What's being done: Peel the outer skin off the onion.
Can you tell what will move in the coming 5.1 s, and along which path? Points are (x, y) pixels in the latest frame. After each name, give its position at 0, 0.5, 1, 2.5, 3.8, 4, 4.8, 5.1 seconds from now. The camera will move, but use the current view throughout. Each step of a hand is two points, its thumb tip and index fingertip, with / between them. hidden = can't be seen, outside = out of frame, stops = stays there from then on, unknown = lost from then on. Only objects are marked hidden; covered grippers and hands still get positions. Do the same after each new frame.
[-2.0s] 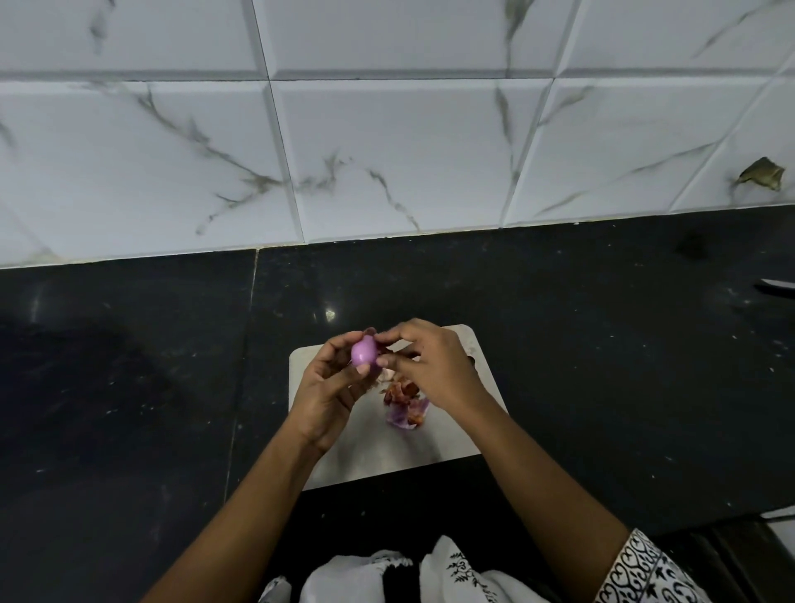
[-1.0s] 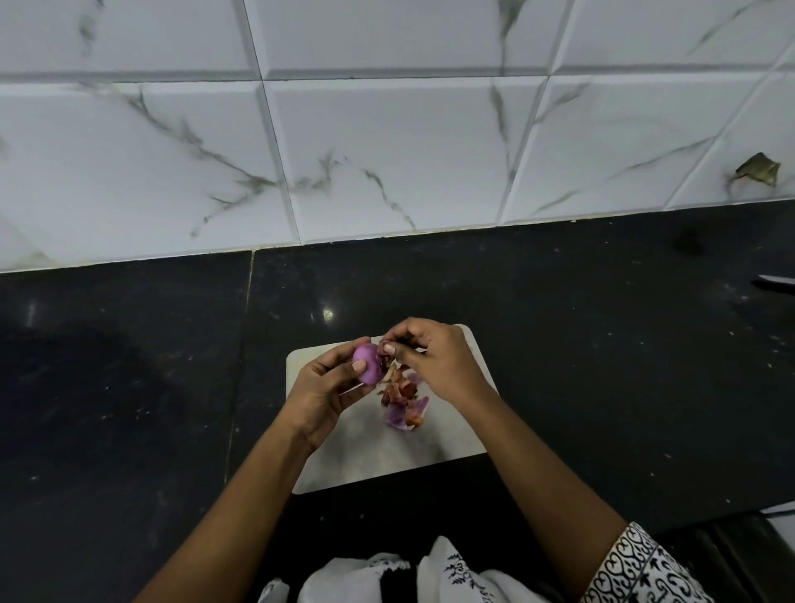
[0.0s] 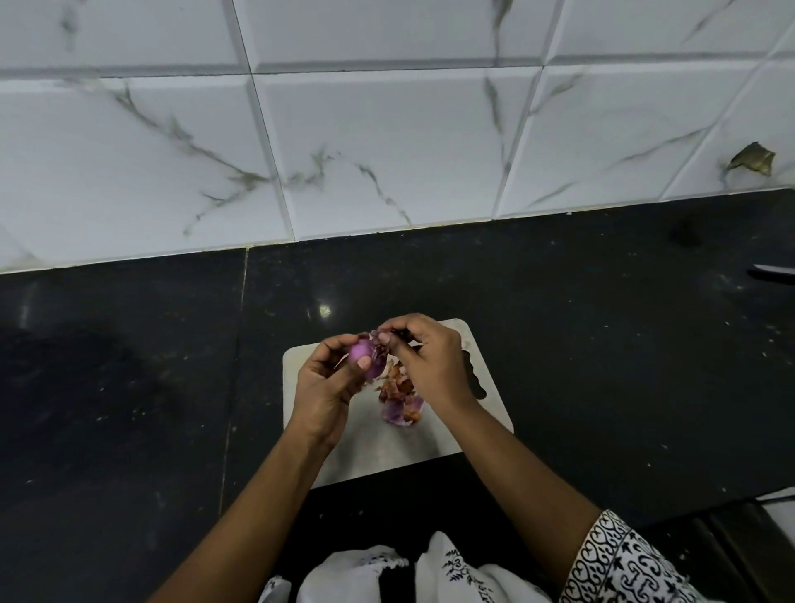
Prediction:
right hand: (385, 334)/(380, 326) (386, 326)/(382, 320) (376, 347)/(369, 332) (409, 342)/(401, 334) (389, 338)/(386, 337) (400, 351)/(393, 349) (380, 346)/(381, 340) (379, 359)/(389, 355)

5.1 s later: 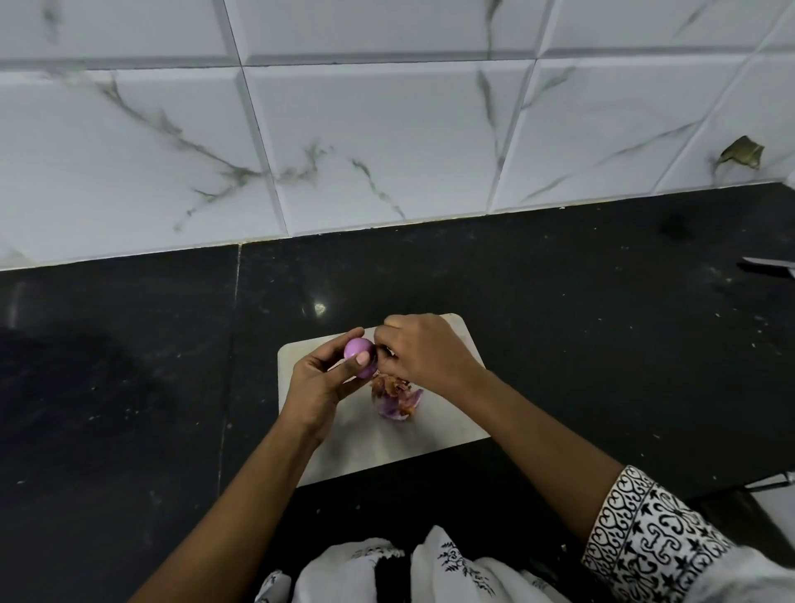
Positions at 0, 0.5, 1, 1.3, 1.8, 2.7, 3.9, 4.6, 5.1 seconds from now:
small red onion: (360, 356) (360, 351) (356, 342) (360, 343) (357, 339) (360, 345) (356, 344) stops
left hand: (366, 355)/(365, 332) (376, 369)/(366, 327) (364, 341)/(355, 310) (358, 336)/(370, 327) (367, 352)/(356, 320) (371, 360)/(358, 329) (355, 345)/(353, 328) (371, 359)/(352, 324) (367, 361)/(353, 321)
right hand: (375, 354)/(385, 350) (383, 340)/(380, 339) (377, 338)/(372, 328) (380, 336)/(374, 327) (393, 336)/(385, 324) (379, 346)/(383, 342) (370, 328)/(364, 317) (366, 343)/(375, 334) (375, 340)/(375, 350)

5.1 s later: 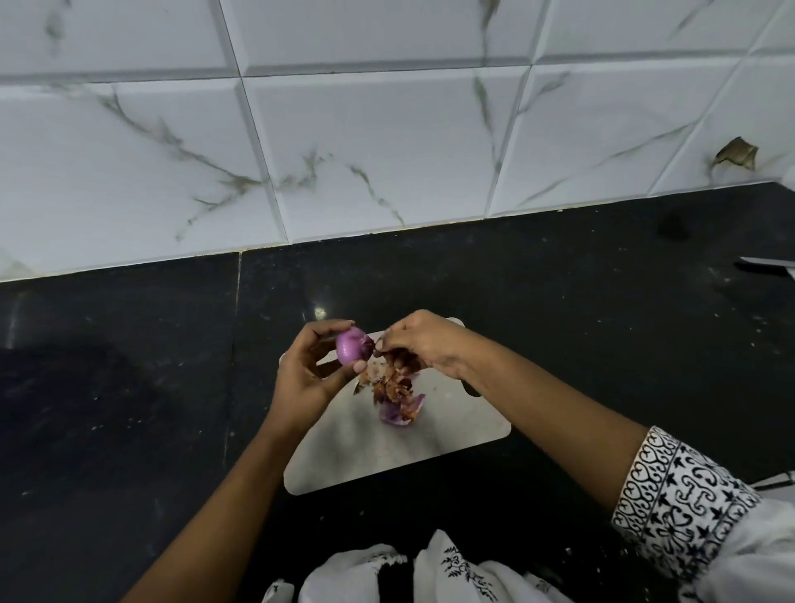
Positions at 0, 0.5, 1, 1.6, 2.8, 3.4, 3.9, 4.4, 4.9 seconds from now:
small red onion: (354, 347) (355, 347) (357, 355) (343, 356) (361, 358) (374, 344) (365, 344) (363, 353) (361, 358)
left hand: (369, 367)/(354, 329) (349, 336)/(358, 331) (362, 362)/(363, 335) (343, 356)/(357, 333) (349, 331)/(385, 367) (365, 352)/(357, 321) (351, 346)/(365, 334) (349, 341)/(373, 352) (358, 344)/(366, 355)
right hand: (377, 346)/(377, 357) (392, 340)/(375, 332) (370, 346)/(381, 353) (377, 338)/(376, 347) (379, 329)/(382, 336) (382, 333)/(366, 331) (395, 337)/(380, 327) (392, 338)/(385, 336) (368, 342)/(369, 337)

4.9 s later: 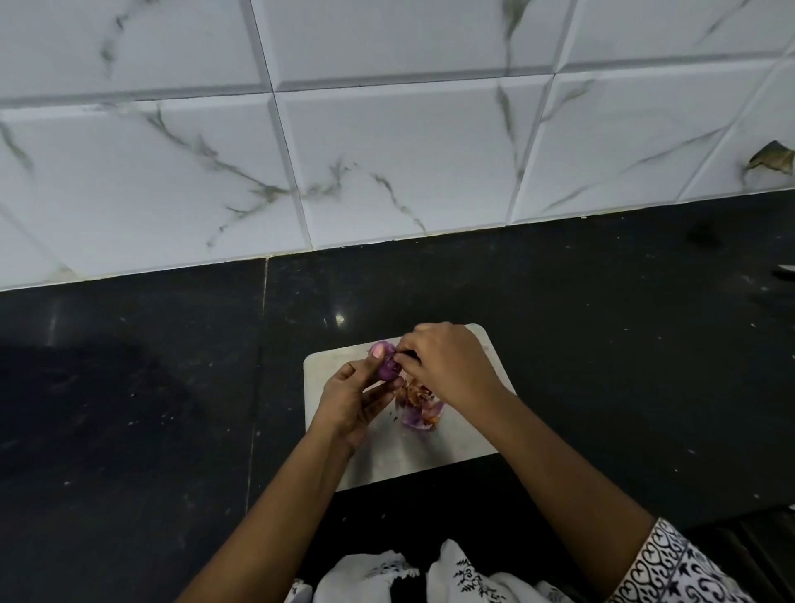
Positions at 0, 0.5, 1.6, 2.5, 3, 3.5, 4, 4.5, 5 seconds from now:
small red onion: (385, 361) (385, 366) (380, 364) (372, 358) (380, 358) (373, 348) (383, 358) stops
left hand: (382, 347)/(389, 358) (387, 351)/(398, 362) (385, 372)/(379, 347) (377, 367)/(365, 343) (387, 369)/(375, 344) (378, 347)/(369, 333) (373, 346)/(386, 341) (374, 343)/(397, 346) (370, 343)/(392, 338)
right hand: (392, 345)/(392, 341) (396, 367)/(403, 359) (418, 344)/(407, 345) (415, 357)/(409, 354) (389, 348)/(388, 341) (386, 345)/(390, 345) (417, 354)/(420, 346) (394, 341)/(393, 336) (400, 335)/(391, 342)

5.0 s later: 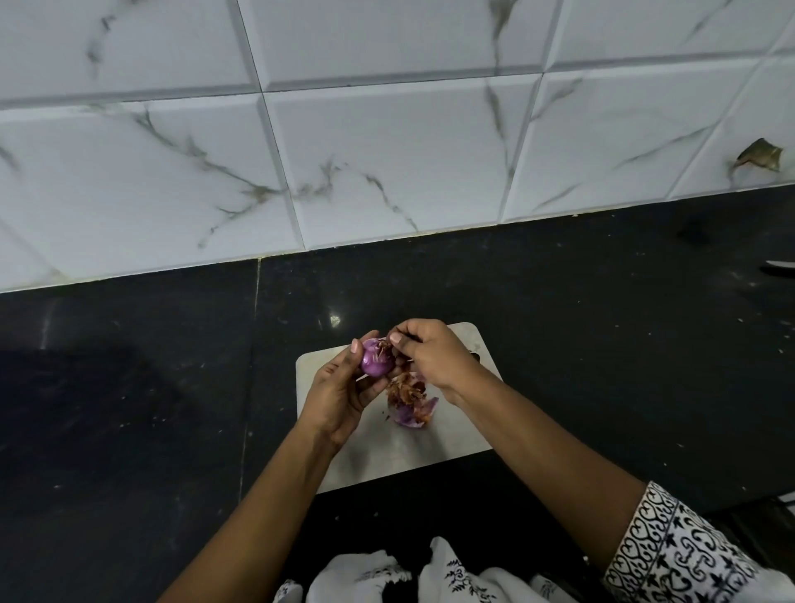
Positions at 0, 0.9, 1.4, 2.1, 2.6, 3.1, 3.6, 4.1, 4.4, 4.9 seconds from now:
small red onion: (376, 357) (364, 374) (373, 370) (374, 353) (369, 365) (383, 360) (421, 353) (438, 344) (436, 338) (531, 342)
left hand: (360, 342)/(383, 337) (352, 358)/(379, 367) (361, 351)/(384, 361) (348, 342)/(377, 336) (360, 355)/(376, 358) (369, 342)/(396, 362) (396, 346)/(407, 366) (430, 339)/(429, 352) (411, 352)/(420, 341) (367, 378)/(369, 358)
right hand: (391, 334)/(382, 341) (411, 365)/(398, 360) (385, 347)/(382, 345) (419, 324)/(413, 327) (413, 348)/(399, 350) (424, 343)/(410, 346) (425, 342)/(415, 352) (441, 326)/(431, 340) (442, 322)/(431, 336) (519, 354)/(533, 325)

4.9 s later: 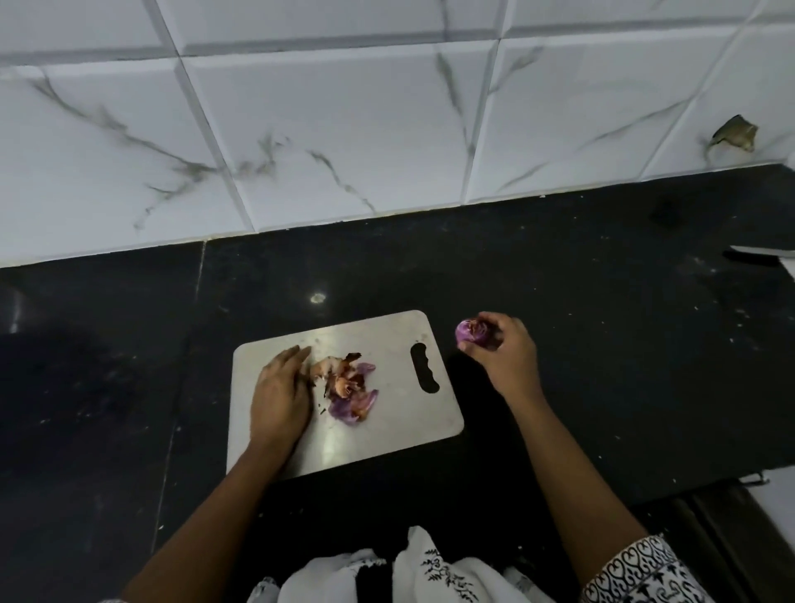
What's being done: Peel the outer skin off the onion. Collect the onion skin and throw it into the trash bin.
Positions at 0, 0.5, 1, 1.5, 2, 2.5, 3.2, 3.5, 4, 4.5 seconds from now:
small red onion: (473, 333) (486, 335) (497, 337) stops
bunch of onion skins: (347, 387) (347, 387) (334, 384) (323, 341) (272, 356) (221, 370) (229, 373) (263, 368) (258, 383) (254, 398)
left hand: (302, 370)/(307, 349) (288, 374)/(297, 346) (281, 373)/(292, 348) (275, 319)/(298, 311) (275, 322)/(307, 318) (207, 337)/(224, 355) (207, 338)/(231, 353) (254, 332)/(269, 340) (298, 349)/(313, 348) (263, 364)/(256, 376)
right hand: (459, 346)/(477, 315) (452, 340)/(459, 306) (340, 373)/(320, 375) (332, 327)/(318, 320) (278, 356)/(274, 337) (351, 357)/(341, 346) (346, 405)/(343, 403) (348, 343)/(344, 332) (277, 357)/(277, 345) (374, 397)/(368, 361)

